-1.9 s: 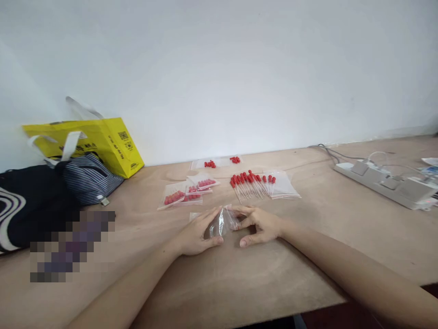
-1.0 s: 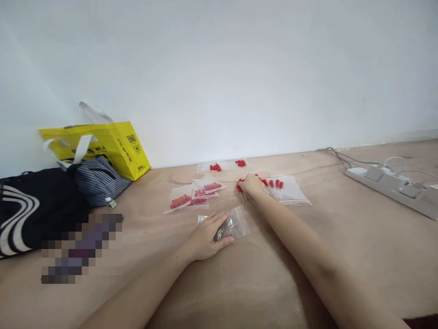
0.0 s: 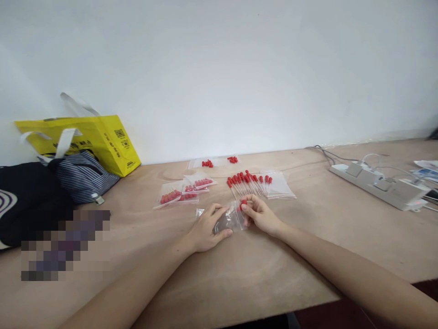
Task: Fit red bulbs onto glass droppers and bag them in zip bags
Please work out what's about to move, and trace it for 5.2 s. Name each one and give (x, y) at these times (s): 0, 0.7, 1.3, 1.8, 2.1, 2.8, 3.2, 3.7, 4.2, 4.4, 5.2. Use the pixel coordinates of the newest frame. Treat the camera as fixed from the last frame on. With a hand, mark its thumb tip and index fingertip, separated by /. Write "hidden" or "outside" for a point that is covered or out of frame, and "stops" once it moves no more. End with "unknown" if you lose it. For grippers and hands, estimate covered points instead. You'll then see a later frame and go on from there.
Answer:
glass dropper with red bulb: (238, 209) (225, 221) (224, 224) (225, 225) (223, 225) hidden hidden hidden hidden hidden hidden
glass dropper with red bulb: hidden hidden (254, 181) (261, 171) (258, 194) (226, 220) hidden hidden hidden hidden hidden
glass dropper with red bulb: hidden hidden hidden hidden hidden hidden (233, 188) (226, 190) (259, 194) (252, 198) (222, 219)
left hand: (231, 232)/(232, 208) (219, 237)/(224, 218) (218, 238)/(225, 219) (218, 238)/(222, 219) (216, 237)/(221, 218) unknown
right hand: (240, 205)/(242, 203) (234, 213)/(240, 215) (248, 175)/(251, 175) (257, 161)/(256, 168) (261, 185)/(262, 183) (234, 215)/(237, 216) (244, 197)/(243, 200) (227, 189)/(227, 183) (260, 187)/(266, 178) (254, 191)/(258, 190) (228, 213)/(233, 217)

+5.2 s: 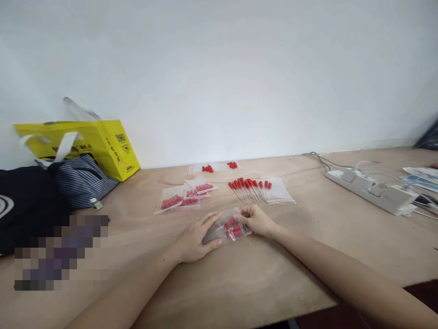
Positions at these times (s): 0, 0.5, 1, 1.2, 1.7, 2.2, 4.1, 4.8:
glass dropper with red bulb: (269, 191) (269, 191) (269, 190) (272, 182) (257, 204) (248, 207) hidden hidden
glass dropper with red bulb: hidden hidden hidden (264, 189) (264, 189) (264, 189) (263, 185) (251, 208)
right hand: (231, 219)/(236, 223) (267, 185)/(268, 184) (265, 183)/(267, 183) (269, 177)/(269, 175) (260, 195)/(263, 194) (253, 199)/(257, 199) (259, 181)/(260, 177) (254, 200)/(258, 200)

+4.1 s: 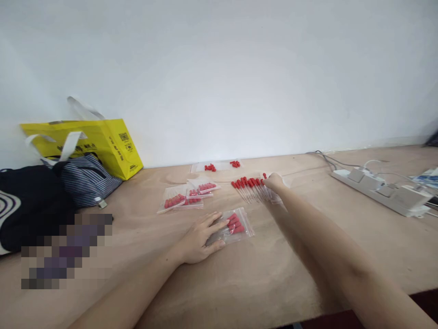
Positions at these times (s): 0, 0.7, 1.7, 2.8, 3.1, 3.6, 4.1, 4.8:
clear zip bag: (232, 226) hidden (227, 222) (232, 231) (234, 219) (234, 213) (232, 209) (229, 206)
glass dropper with red bulb: (267, 184) (255, 208) (233, 223) hidden hidden hidden hidden hidden
right hand: (262, 180)/(263, 176) (258, 200)/(261, 199) (241, 218)/(244, 223) (249, 224)/(247, 220) (255, 224)/(243, 220) (259, 222)/(244, 216) (245, 220)/(240, 218) (242, 213)/(242, 217)

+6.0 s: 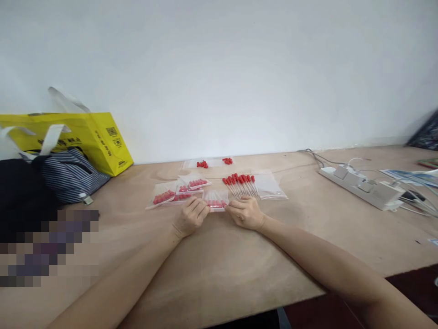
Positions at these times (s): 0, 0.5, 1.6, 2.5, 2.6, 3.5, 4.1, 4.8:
clear zip bag: (216, 200) (217, 199) hidden (163, 190) stops
clear zip bag: hidden hidden (269, 185) (267, 184) (268, 184) (230, 226) (209, 217) (212, 217)
right hand: (230, 210)/(227, 211) (231, 209)/(228, 212) (235, 215)/(238, 218) (275, 183)/(275, 185) (278, 177)/(276, 178) (231, 211)/(229, 208) (225, 215)/(230, 212) (230, 247)/(220, 233)

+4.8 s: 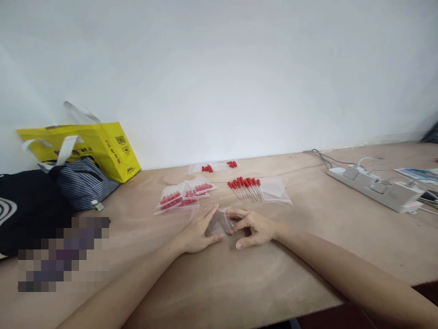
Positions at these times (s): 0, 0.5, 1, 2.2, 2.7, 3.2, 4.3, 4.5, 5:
glass dropper with red bulb: (260, 189) (261, 186) (263, 176) (221, 228) (221, 229) (221, 229) hidden hidden hidden
glass dropper with red bulb: hidden hidden hidden (256, 187) (258, 187) (261, 176) (220, 223) (219, 223) hidden
left hand: (222, 237)/(218, 206) (221, 230)/(219, 210) (221, 231)/(219, 209) (217, 235)/(221, 215) (218, 234)/(221, 217) (219, 235)/(221, 217) (219, 235)/(221, 212) (219, 234)/(221, 213) unknown
right hand: (239, 252)/(228, 238) (255, 183)/(257, 182) (261, 172)/(262, 166) (233, 228)/(229, 228) (254, 181)/(258, 179) (255, 166)/(256, 168) (231, 219)/(229, 219) (233, 217)/(229, 219) (251, 186)/(255, 187)

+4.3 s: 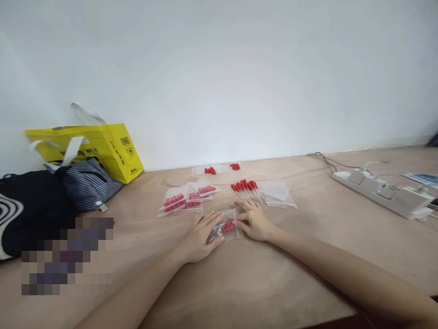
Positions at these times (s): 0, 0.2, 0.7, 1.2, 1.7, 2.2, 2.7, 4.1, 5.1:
glass dropper with red bulb: hidden (258, 192) (260, 190) (262, 186) (244, 206) (230, 222) (227, 226) hidden hidden
glass dropper with red bulb: hidden hidden hidden hidden hidden hidden (257, 191) (253, 194) (230, 221)
right hand: (235, 222)/(233, 222) (237, 221)/(233, 222) (254, 189)/(258, 190) (257, 183)/(260, 175) (250, 196)/(249, 193) (235, 222)/(234, 220) (238, 216)/(236, 219) (251, 190)/(254, 177) (238, 214)/(237, 213)

